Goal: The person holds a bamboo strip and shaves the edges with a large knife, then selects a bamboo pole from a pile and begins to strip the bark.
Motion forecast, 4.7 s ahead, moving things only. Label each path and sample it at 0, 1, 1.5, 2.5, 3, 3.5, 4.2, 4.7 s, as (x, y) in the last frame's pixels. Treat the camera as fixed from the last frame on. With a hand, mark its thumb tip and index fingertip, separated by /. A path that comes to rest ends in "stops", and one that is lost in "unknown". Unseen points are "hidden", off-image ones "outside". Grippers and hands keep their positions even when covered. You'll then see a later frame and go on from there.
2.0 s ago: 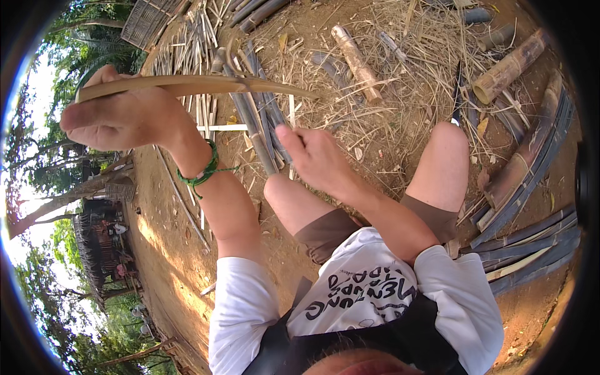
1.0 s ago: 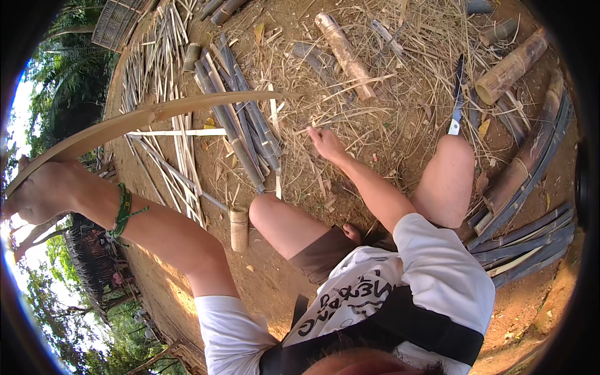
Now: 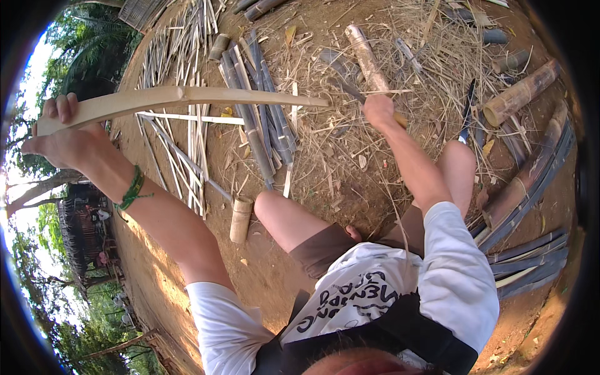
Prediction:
long tapered bamboo strip: (178, 95) (239, 210) (261, 196) (233, 178) (215, 174) (205, 167) (197, 166) (193, 202)
large knife with wooden handle: (358, 96) (217, 207) (305, 166) (314, 134) (309, 140) (347, 129) (339, 122) (307, 87)
left hand: (25, 152)/(52, 107) outside/(129, 355) outside/(146, 362) (112, 362)/(92, 294) (89, 327)/(80, 268) (84, 314)/(75, 260) (76, 289)/(78, 238) (142, 346)/(131, 319)
right hand: (360, 105)/(371, 107) (287, 237)/(306, 229) (322, 182)/(335, 197) (334, 157)/(347, 173) (331, 150)/(345, 167) (347, 127)/(360, 145) (337, 129)/(348, 146) (284, 86)/(286, 90)

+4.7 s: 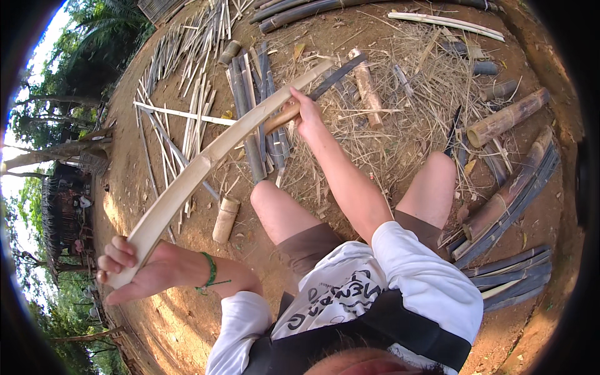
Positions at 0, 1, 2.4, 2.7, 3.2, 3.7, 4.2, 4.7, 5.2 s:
long tapered bamboo strip: (206, 159) (285, 31) (247, 123) (245, 129) (212, 113) (224, 121) (222, 116) (200, 119) (198, 113)
large knife with wooden handle: (317, 92) (339, 2) (229, 141) (244, 137) (348, 144) (343, 152) (358, 151) (358, 149) (364, 148)
right hand: (298, 87)/(297, 93) (304, 74)/(318, 72) (287, 189)/(302, 194) (299, 185)/(310, 198) (351, 155)/(353, 181) (338, 161)/(341, 182) (356, 158)/(358, 180) (360, 158)/(360, 181) (360, 158)/(363, 181)

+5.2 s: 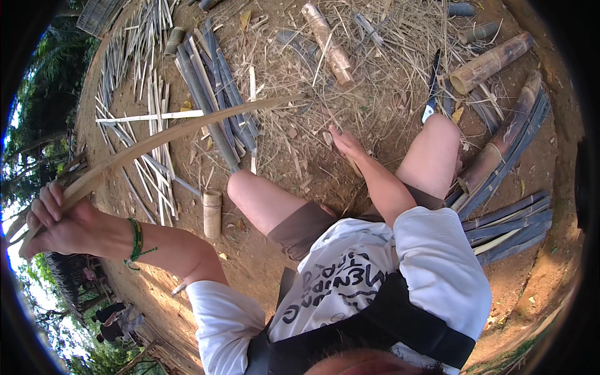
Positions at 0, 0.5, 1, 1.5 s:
large knife with wooden handle: (329, 113) (326, 114) (283, 118) (302, 128)
left hand: (34, 267)/(41, 222) (37, 260)/(41, 214) (30, 227)/(41, 196) (26, 233)/(35, 189)
right hand: (327, 126)/(337, 148) (327, 127)/(335, 148) (296, 137)/(308, 153) (309, 138)/(319, 154)

